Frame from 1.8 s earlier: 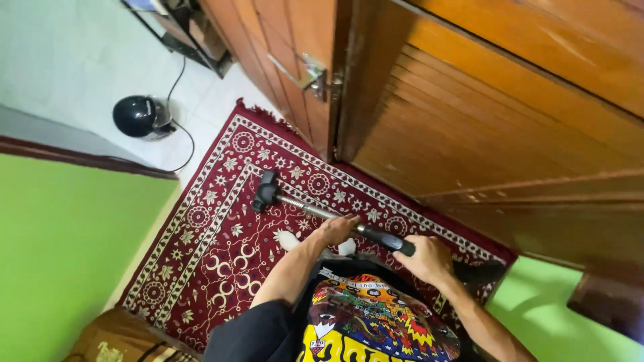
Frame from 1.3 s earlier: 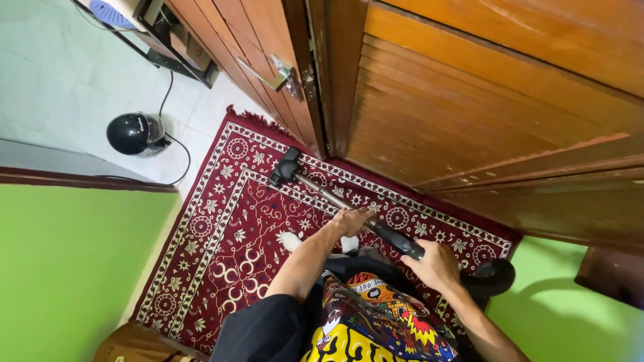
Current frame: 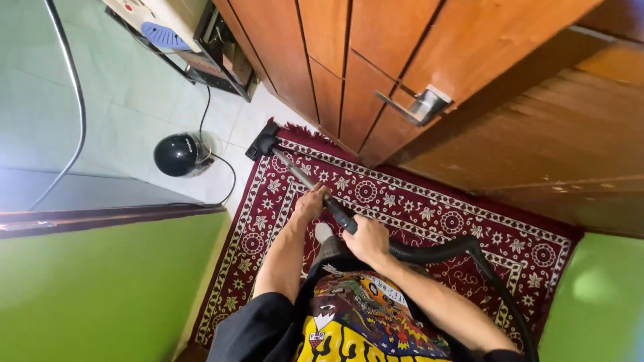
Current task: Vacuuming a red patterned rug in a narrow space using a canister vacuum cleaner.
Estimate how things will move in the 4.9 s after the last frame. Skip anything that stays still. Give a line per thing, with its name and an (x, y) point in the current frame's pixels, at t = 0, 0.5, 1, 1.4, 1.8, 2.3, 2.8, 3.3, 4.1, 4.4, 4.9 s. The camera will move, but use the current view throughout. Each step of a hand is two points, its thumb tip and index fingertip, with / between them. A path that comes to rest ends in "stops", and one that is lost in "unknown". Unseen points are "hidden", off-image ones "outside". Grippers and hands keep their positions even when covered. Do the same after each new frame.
vacuum cleaner wand with black floor head and hose: (309, 184) (400, 229) (479, 277) (469, 266) (425, 233) (460, 251) (498, 260) (455, 241) (403, 216) (422, 237) (487, 306)
left hand: (322, 205)/(329, 197) (412, 242)/(418, 230) (491, 294)/(493, 281) (486, 292)/(486, 277) (435, 256)/(438, 245) (475, 283)/(475, 260) (500, 275)/(503, 258) (465, 262)/(464, 251) (424, 244)/(420, 222) (465, 286)/(467, 254) (511, 336)/(516, 308)
right hand: (342, 234)/(350, 234) (469, 286)/(473, 280) (562, 352)/(564, 350) (541, 335)/(540, 329) (479, 296)/(481, 289) (543, 330)/(543, 321) (582, 326)/(579, 315) (517, 309)/(514, 299) (462, 278)/(459, 266) (490, 303)/(486, 284) outside

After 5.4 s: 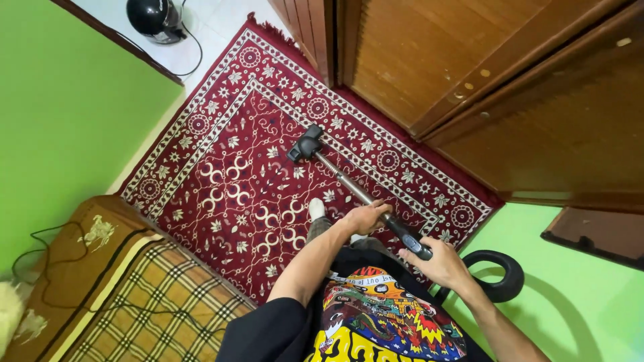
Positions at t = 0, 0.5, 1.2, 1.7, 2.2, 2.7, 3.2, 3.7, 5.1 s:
vacuum cleaner wand with black floor head and hose: (358, 193) (310, 157) (235, 99) (203, 39) (206, 34) (223, 66) (267, 84) (292, 63) (257, 46)
left hand: (384, 225)/(393, 209) (337, 196)/(347, 181) (256, 135)/(270, 124) (229, 79)/(243, 68) (234, 75)/(243, 60) (256, 106)/(263, 89) (299, 118)/(308, 108) (319, 89)/(332, 81) (293, 87)/(296, 73)
right hand: (402, 257)/(417, 263) (346, 217)/(358, 223) (245, 142)/(261, 152) (207, 58)/(228, 72) (219, 63)/(239, 73) (246, 100)/(263, 109) (306, 118)/(316, 129) (336, 88)/(349, 98) (293, 69)/(309, 80)

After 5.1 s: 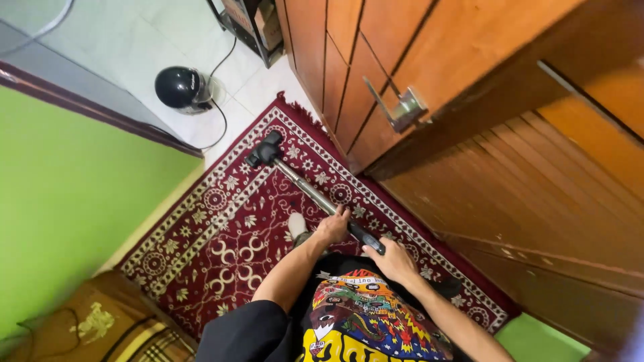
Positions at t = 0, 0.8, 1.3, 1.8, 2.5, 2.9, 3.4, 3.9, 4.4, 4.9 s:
vacuum cleaner wand with black floor head and hose: (317, 197) (351, 223) (297, 183) (275, 181) (341, 248) (350, 249) (327, 206) (272, 192) (262, 197) (299, 235)
left hand: (345, 232)/(348, 215) (378, 251)/(380, 241) (318, 207)/(324, 196) (299, 216)/(306, 199) (368, 281)/(372, 265) (384, 285)/(383, 267) (363, 226)/(364, 206) (302, 216)/(309, 202) (293, 223)/(298, 206) (331, 270)/(337, 251)
right hand: (363, 251)/(376, 258) (412, 290)/(416, 284) (345, 233)/(345, 230) (309, 243)/(316, 238) (395, 324)/(398, 317) (421, 322)/(420, 315) (405, 247)/(404, 247) (326, 241)/(324, 237) (306, 255)/(311, 248) (361, 305)/(357, 299)

